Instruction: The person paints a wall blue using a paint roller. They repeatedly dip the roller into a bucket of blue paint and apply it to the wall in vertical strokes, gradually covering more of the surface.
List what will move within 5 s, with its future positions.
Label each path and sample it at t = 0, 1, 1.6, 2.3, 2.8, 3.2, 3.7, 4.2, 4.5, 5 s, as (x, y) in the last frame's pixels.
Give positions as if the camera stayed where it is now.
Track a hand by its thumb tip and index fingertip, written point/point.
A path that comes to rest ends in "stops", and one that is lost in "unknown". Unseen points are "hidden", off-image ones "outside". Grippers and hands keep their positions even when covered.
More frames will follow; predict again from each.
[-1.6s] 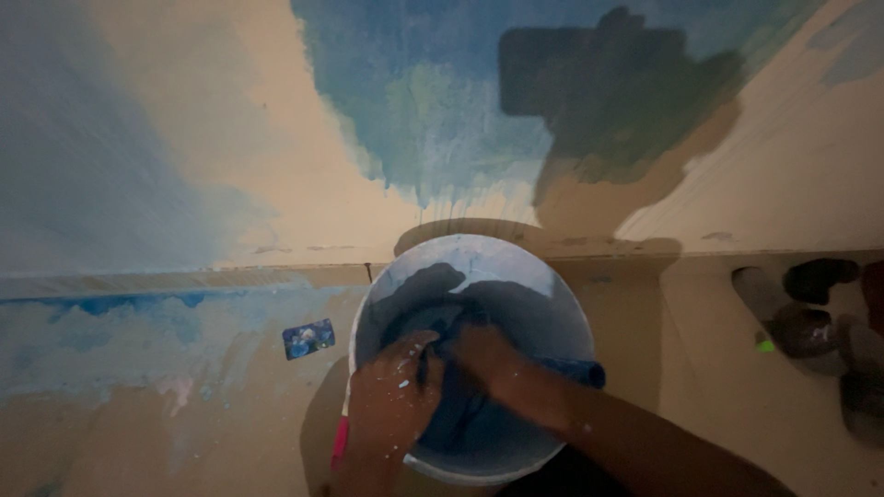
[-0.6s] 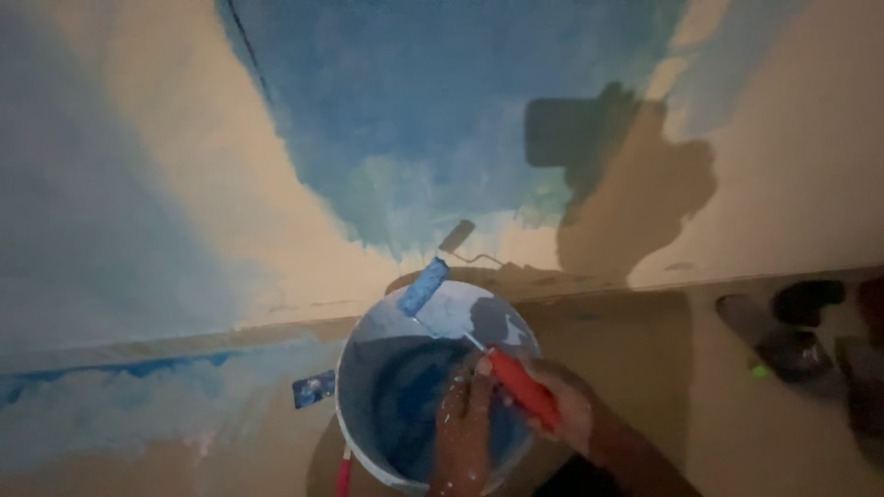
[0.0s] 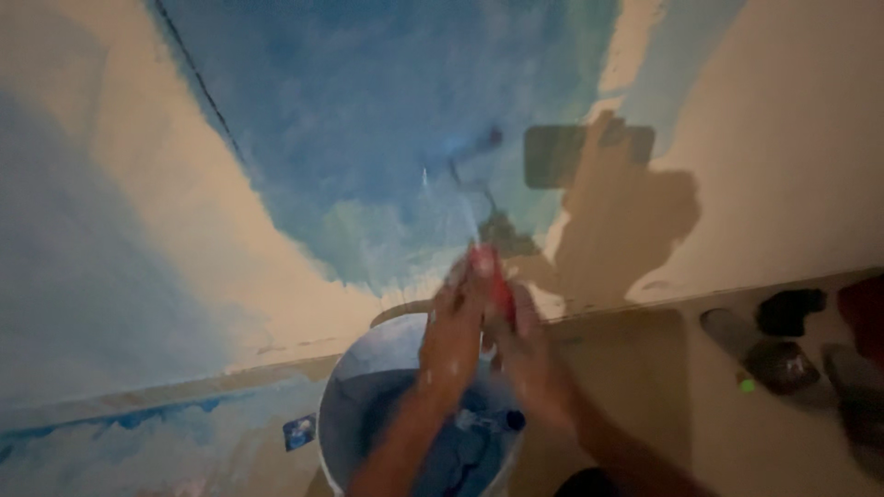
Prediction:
small paint roller with red handle: (483, 258) (495, 158) (458, 86) (379, 160) (378, 96) (374, 106) (383, 251) (388, 305) (384, 276) (393, 302)
left hand: (488, 278)/(486, 275) (495, 185)/(499, 179) (466, 125)/(473, 145) (396, 176)/(397, 192) (391, 125)/(399, 145) (388, 145)/(391, 174) (392, 269)/(395, 275) (389, 324)/(399, 333) (391, 310)/(395, 307) (402, 338)/(400, 318)
right hand: (489, 302)/(491, 272) (489, 200)/(474, 199) (450, 138)/(432, 145) (365, 190)/(355, 196) (364, 132)/(352, 134) (370, 156)/(364, 164) (370, 277)/(360, 281) (383, 333)/(372, 329) (379, 306)/(367, 314) (390, 336)/(386, 342)

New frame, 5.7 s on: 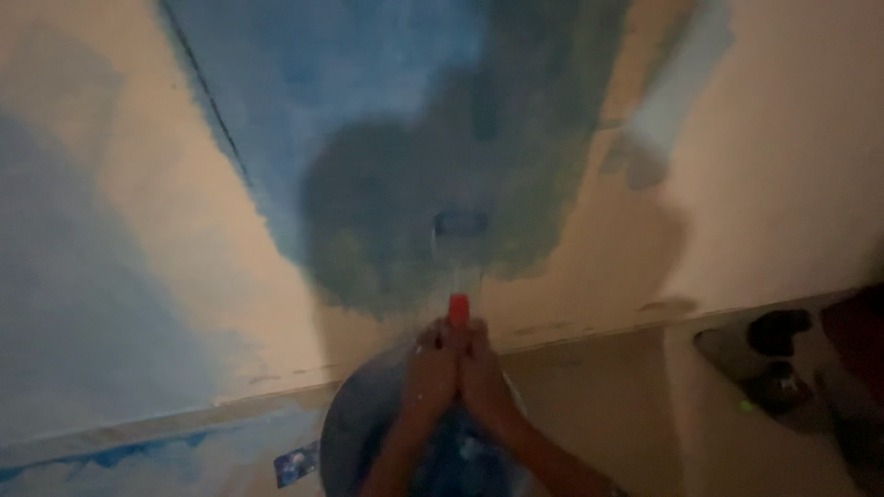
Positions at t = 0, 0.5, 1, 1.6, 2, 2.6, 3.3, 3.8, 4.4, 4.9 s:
small paint roller with red handle: (459, 304) (474, 266) (477, 258) (489, 279) (496, 273) (502, 263) (499, 239) (492, 283) (504, 281) (507, 279)
left hand: (459, 329)/(452, 340) (476, 295)/(469, 306) (477, 283)/(474, 297) (493, 302)/(493, 317) (497, 291)/(495, 313) (509, 287)/(508, 286) (513, 255)/(511, 279) (502, 317)/(501, 317) (513, 303)/(507, 304) (512, 312)/(507, 299)
right hand: (448, 337)/(451, 338) (468, 298)/(458, 302) (475, 298)/(465, 302) (485, 311)/(476, 318) (485, 308)/(485, 296) (494, 288)/(486, 279) (493, 271)/(488, 273) (483, 318)/(480, 316) (488, 323)/(494, 310) (497, 322)/(504, 314)

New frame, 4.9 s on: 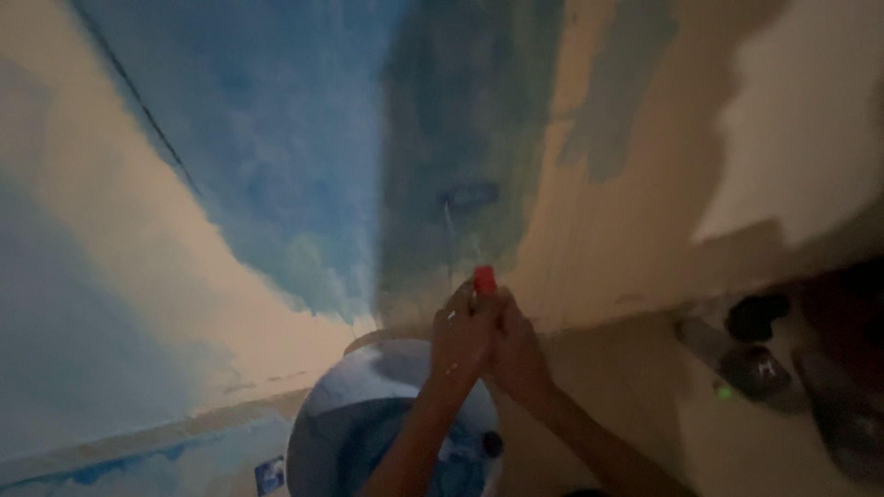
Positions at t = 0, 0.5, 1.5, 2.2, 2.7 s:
small paint roller with red handle: (483, 276) (478, 291) (425, 293) (398, 302) (391, 299)
left hand: (490, 309)/(485, 296) (489, 324)/(487, 314) (440, 322)/(432, 308) (406, 316)/(393, 312) (400, 324)/(392, 320)
right hand: (474, 319)/(482, 311) (473, 341)/(485, 327) (428, 348)/(447, 326) (401, 341)/(411, 327) (392, 339)/(400, 327)

